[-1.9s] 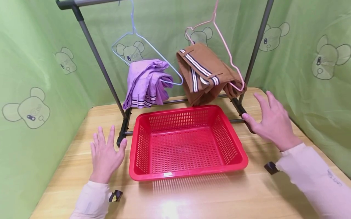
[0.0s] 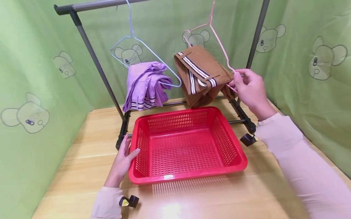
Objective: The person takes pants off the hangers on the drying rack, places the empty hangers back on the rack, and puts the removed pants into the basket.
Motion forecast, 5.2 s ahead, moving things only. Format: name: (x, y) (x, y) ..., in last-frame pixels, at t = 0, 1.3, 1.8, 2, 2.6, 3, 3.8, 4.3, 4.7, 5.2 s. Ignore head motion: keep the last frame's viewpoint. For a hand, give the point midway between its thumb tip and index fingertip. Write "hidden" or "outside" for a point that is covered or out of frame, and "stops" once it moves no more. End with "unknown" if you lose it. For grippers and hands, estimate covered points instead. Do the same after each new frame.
pink wire hanger: (210, 24) (210, 25) (209, 26) (209, 25) (210, 25) (211, 26) (211, 21) (210, 20) (213, 17) (215, 17)
right hand: (241, 73) (232, 66) (233, 67) (233, 67) (233, 68) (232, 70) (235, 68) (235, 67) (236, 66) (239, 67)

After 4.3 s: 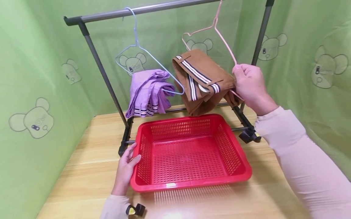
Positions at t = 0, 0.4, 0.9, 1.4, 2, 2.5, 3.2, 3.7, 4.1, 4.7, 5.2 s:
pink wire hanger: (214, 27) (217, 25) (220, 24) (223, 24) (224, 28) (224, 31) (223, 34) (220, 37) (217, 39) (217, 41) (216, 44)
brown pants with striped waistband: (203, 81) (204, 80) (206, 81) (209, 82) (211, 85) (211, 88) (212, 91) (211, 93) (209, 95) (209, 97) (209, 100)
left hand: (147, 148) (147, 148) (147, 148) (147, 147) (148, 148) (147, 146) (146, 138) (156, 153) (160, 150) (175, 121) (184, 115)
right hand: (240, 73) (242, 72) (245, 72) (249, 72) (252, 75) (251, 79) (252, 81) (251, 84) (250, 85) (250, 86) (249, 88)

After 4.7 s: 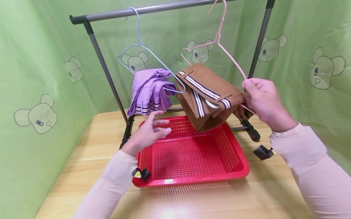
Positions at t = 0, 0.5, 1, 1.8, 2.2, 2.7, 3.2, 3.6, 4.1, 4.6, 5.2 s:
pink wire hanger: (218, 43) (217, 45) (217, 47) (216, 50) (215, 52) (214, 54) (214, 54) (213, 55) (214, 58) (215, 57) (218, 55)
brown pants with striped waistband: (210, 97) (209, 99) (209, 100) (210, 103) (210, 105) (211, 105) (210, 105) (210, 105) (210, 105) (210, 106) (212, 103)
left hand: (175, 119) (184, 114) (190, 111) (197, 105) (196, 104) (200, 104) (210, 102) (211, 104) (211, 103) (213, 104) (214, 101)
right hand: (249, 87) (248, 89) (249, 90) (250, 94) (249, 95) (249, 97) (249, 97) (251, 99) (250, 100) (252, 101) (253, 97)

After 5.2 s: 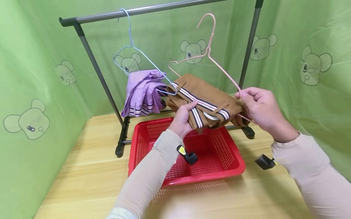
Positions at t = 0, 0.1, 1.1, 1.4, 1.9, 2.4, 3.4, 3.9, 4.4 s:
pink wire hanger: (208, 55) (205, 58) (208, 58) (209, 59) (209, 62) (214, 63) (210, 72) (213, 73) (215, 74)
left hand: (207, 101) (207, 101) (206, 100) (205, 100) (205, 99) (205, 98) (205, 95) (203, 94) (200, 93)
right hand: (244, 96) (244, 97) (246, 101) (247, 102) (246, 105) (246, 107) (244, 111) stops

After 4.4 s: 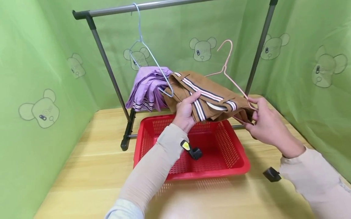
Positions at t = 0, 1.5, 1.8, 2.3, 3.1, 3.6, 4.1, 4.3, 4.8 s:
pink wire hanger: (224, 72) (228, 72) (231, 72) (233, 71) (239, 65) (239, 62) (233, 64) (236, 59) (235, 56)
brown pants with striped waistband: (207, 98) (204, 98) (205, 101) (205, 101) (206, 107) (207, 110) (209, 114) (208, 116) (207, 119)
left hand: (207, 91) (202, 92) (201, 93) (201, 94) (201, 98) (202, 101) (203, 104) (202, 106) (201, 106)
right hand: (254, 111) (257, 112) (261, 111) (262, 110) (263, 106) (262, 106) (265, 98) (265, 96) (266, 93)

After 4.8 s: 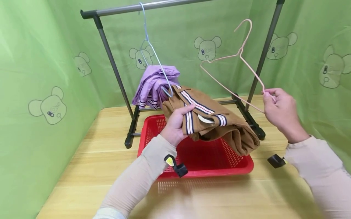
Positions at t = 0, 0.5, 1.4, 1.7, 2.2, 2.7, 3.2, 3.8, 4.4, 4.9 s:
pink wire hanger: (240, 55) (239, 54) (237, 51) (235, 52) (234, 54) (232, 56) (231, 58) (231, 60) stops
brown pants with striped waistband: (211, 118) (210, 122) (208, 128) (209, 129) (205, 131) (203, 133) (202, 135) (201, 139) (202, 141) (202, 143)
left hand: (205, 105) (204, 108) (205, 115) (206, 117) (203, 120) (199, 121) (193, 120) (185, 120) (188, 119) (196, 127)

